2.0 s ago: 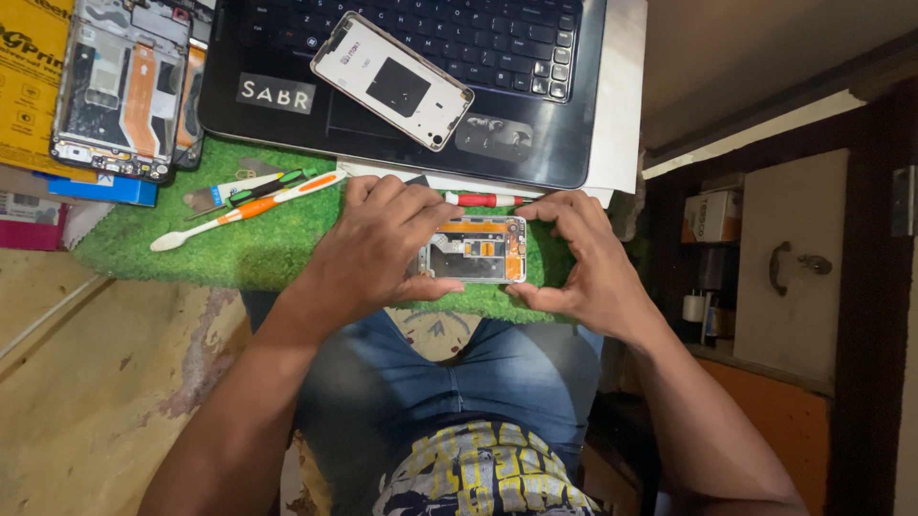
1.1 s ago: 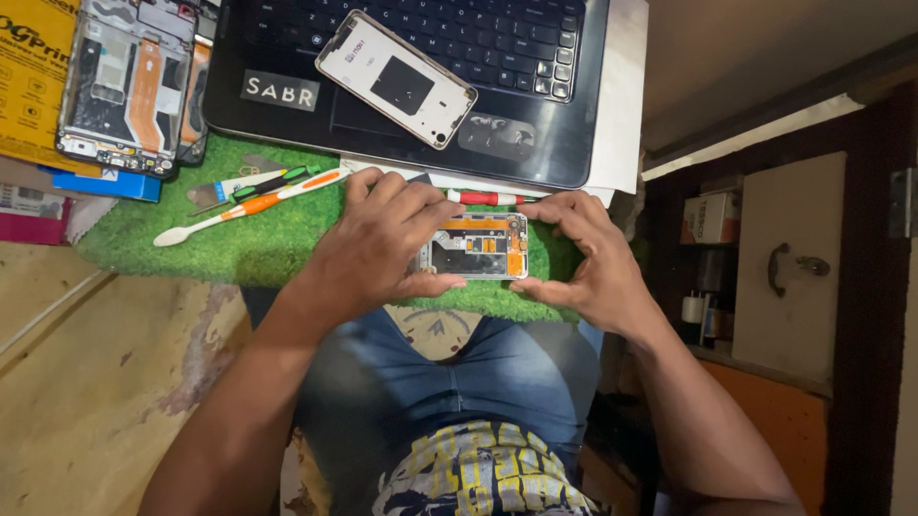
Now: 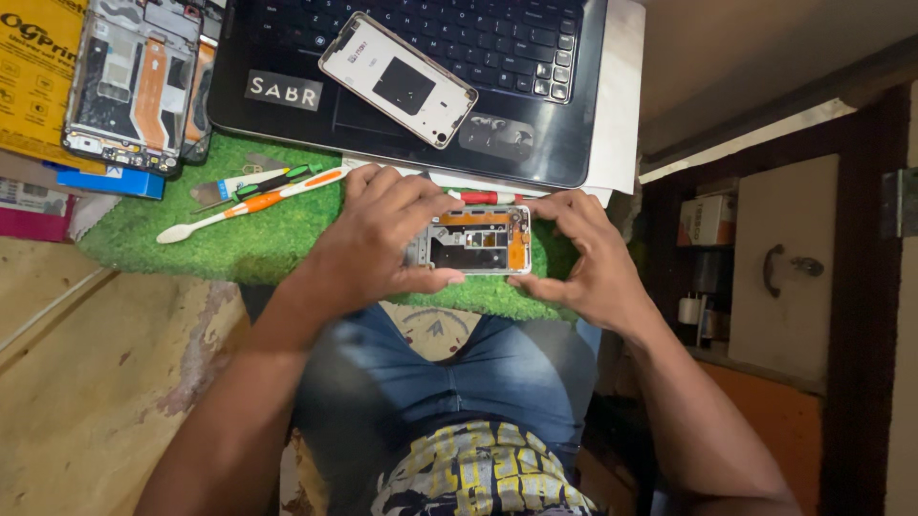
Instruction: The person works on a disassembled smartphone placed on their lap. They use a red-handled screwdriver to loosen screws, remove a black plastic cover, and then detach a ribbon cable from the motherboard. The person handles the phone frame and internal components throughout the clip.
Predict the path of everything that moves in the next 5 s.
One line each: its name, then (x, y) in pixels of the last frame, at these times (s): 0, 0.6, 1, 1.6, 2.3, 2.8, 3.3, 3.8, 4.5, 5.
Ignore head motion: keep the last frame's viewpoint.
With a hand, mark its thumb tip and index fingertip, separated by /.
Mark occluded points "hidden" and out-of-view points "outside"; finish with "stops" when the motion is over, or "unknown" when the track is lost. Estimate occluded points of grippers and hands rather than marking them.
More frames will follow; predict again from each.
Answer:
silver phone mid-frame with orange flex cable: (466, 239) (461, 234) (449, 211) (463, 242) (476, 254) stops
phone display panel with orange ribbon cable: hidden (477, 267) (526, 244) (618, 190) (490, 193) (484, 220) (485, 222) (478, 217) (478, 233) (484, 243)
left hand: (462, 288)/(451, 202) (455, 286)/(449, 198) (442, 263)/(437, 180) (457, 285)/(457, 203) (464, 259)/(417, 144) (469, 246)/(458, 210) (457, 232)/(449, 223) (489, 287)/(489, 271) (498, 297)/(472, 248) (488, 284)/(531, 254)
right hand: (516, 285)/(524, 208) (515, 287)/(527, 210) (574, 283)/(596, 210) (638, 236)/(717, 179) (539, 234)/(572, 162) (528, 259)/(566, 188) (530, 262)/(570, 195) (518, 266)/(560, 195) (520, 275)/(560, 201) (514, 285)/(542, 211)

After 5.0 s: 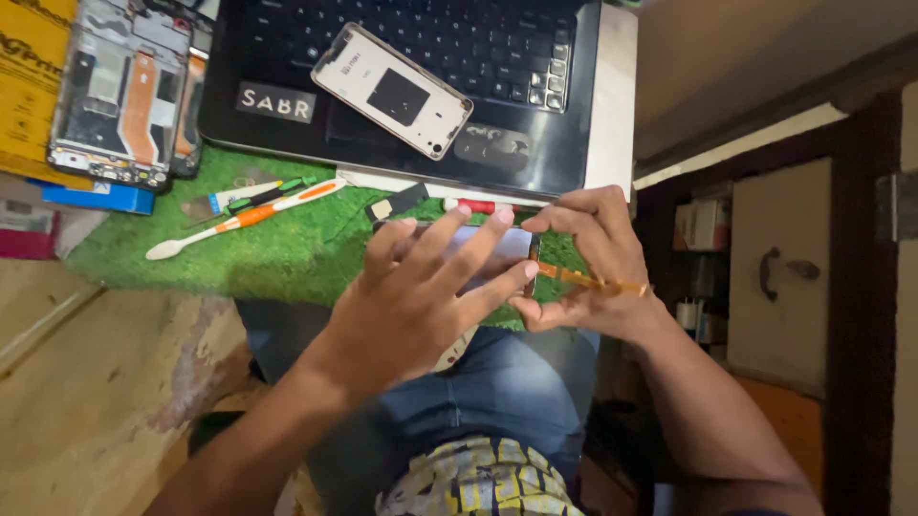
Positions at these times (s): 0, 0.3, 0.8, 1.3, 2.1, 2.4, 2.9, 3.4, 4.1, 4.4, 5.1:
phone display panel with orange ribbon cable: (480, 252) (479, 259) (488, 285) (471, 287) (424, 226) (427, 233) (424, 237) (411, 233) (326, 197) (274, 181) (273, 184)
left hand: (486, 295)/(529, 263) (480, 299)/(512, 272) (492, 314)/(522, 287) (491, 331)/(513, 297) (430, 263)/(444, 222) (437, 263)/(453, 229) (431, 270)/(450, 234) (419, 271)/(437, 232) (354, 233)/(354, 180) (315, 224)/(305, 165) (317, 224)/(305, 163)
right hand: (511, 294)/(538, 220) (515, 297)/(539, 219) (515, 324)/(540, 241) (520, 339)/(544, 251) (588, 212)/(601, 146) (583, 238)/(614, 152) (584, 253)/(637, 154) (582, 241)/(624, 144) (554, 209)/(595, 122) (554, 210)/(572, 126) (560, 215)/(573, 125)

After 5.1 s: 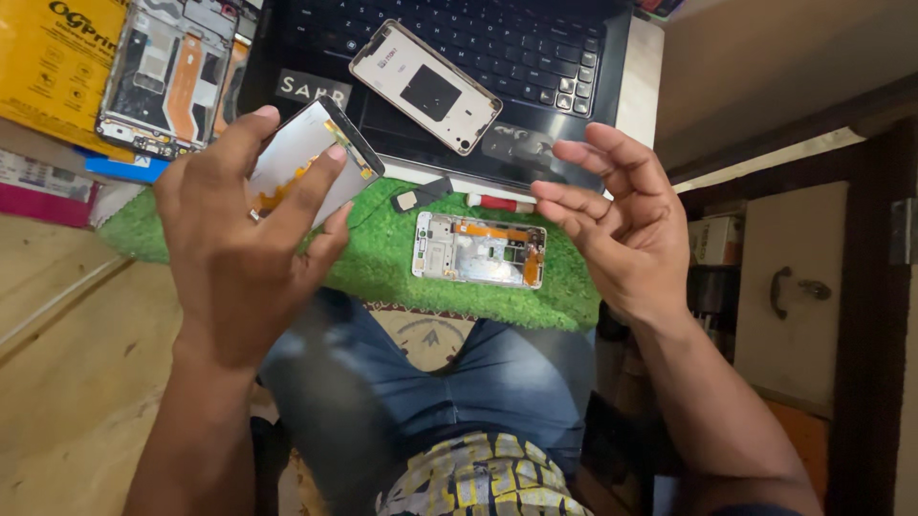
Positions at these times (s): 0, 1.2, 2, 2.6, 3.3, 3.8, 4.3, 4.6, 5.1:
phone display panel with orange ribbon cable: (304, 169) (378, 203) (175, 131) (207, 136) (458, 262) (489, 296) stops
small metal blade tool with blue grip: (290, 158) (290, 158) (290, 158) (387, 184) (517, 219) (540, 268) (538, 261) stops
left hand: (342, 212)/(337, 151) (400, 240)/(408, 189) (231, 187)/(205, 122) (268, 174)/(231, 115) (456, 301)/(484, 267) (480, 326)/(512, 301) stops
right hand: (578, 219)/(597, 131) (587, 251)/(603, 151) (348, 200)/(344, 176) (331, 158)/(340, 163) (532, 223)/(524, 212) (558, 288)/(540, 273) (558, 292)/(538, 277) (557, 289)/(537, 282) (556, 283)/(541, 273)

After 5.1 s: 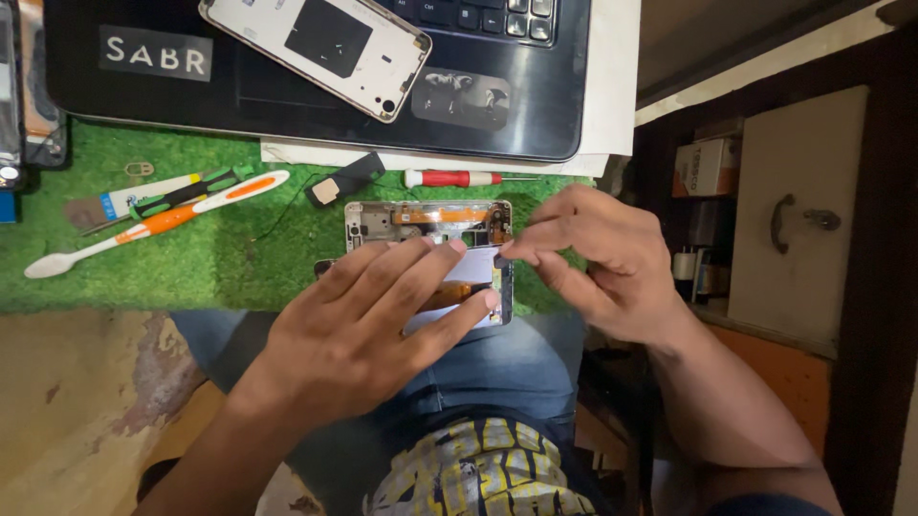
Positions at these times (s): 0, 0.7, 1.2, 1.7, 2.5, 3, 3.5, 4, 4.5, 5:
phone display panel with orange ribbon cable: (452, 290) (450, 294) (449, 294) (452, 299) (452, 295) (450, 292) (452, 280) (459, 282) (461, 277) (384, 221)
small metal blade tool with blue grip: (502, 257) (504, 259) (500, 263) (505, 269) (509, 265) (521, 269) (498, 268) (506, 251) (503, 251) (552, 208)
left hand: (441, 326)/(483, 288) (453, 330)/(489, 294) (447, 328)/(486, 292) (455, 334)/(489, 301) (453, 330)/(489, 296) (448, 325)/(486, 292) (450, 316)/(483, 274) (466, 318)/(479, 278) (463, 322)/(482, 279) (412, 271)/(428, 228)
right hand: (531, 258)/(513, 249) (535, 261)/(511, 257) (535, 263)/(511, 255) (538, 265)/(512, 260) (535, 258)/(523, 256) (536, 253)/(523, 254) (511, 267)/(510, 252) (503, 270)/(513, 255) (517, 271)/(514, 250) (554, 215)/(555, 201)

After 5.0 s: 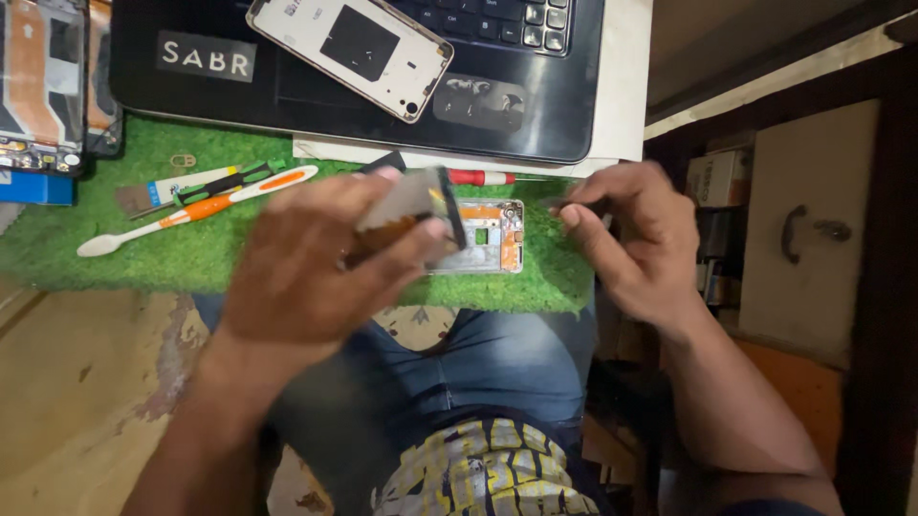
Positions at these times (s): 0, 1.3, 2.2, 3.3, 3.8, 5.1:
phone display panel with orange ribbon cable: (402, 218) (459, 239) (427, 234) (423, 236) (421, 238) (440, 239)
small metal blade tool with blue grip: (562, 206) (515, 216) (501, 217) (495, 226) (492, 232) (512, 252)
left hand: (426, 267)/(443, 225) (450, 280)/(479, 247) (466, 297)/(476, 245) (467, 294)/(476, 250) (465, 298)/(476, 238) (493, 287)/(480, 229)
right hand: (565, 218)/(566, 204) (532, 218)/(522, 212) (524, 222)/(506, 209) (512, 235)/(497, 215) (508, 249)/(490, 224) (518, 259)/(506, 244)

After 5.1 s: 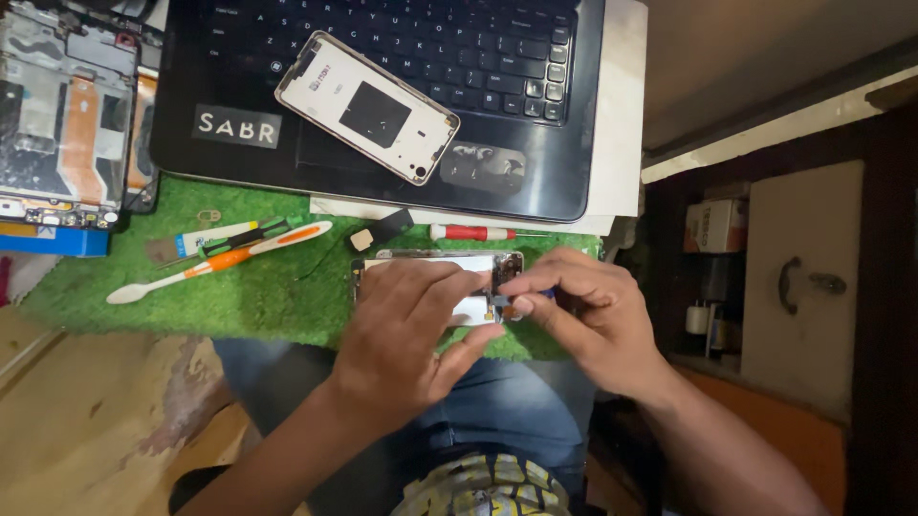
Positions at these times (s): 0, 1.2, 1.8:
small metal blade tool with blue grip: (514, 298) (494, 248) (540, 210)
left hand: (495, 333)/(482, 279) (481, 342)/(467, 283) (473, 337)/(472, 285)
right hand: (520, 306)/(508, 291) (506, 268)/(494, 240) (557, 231)/(540, 218)

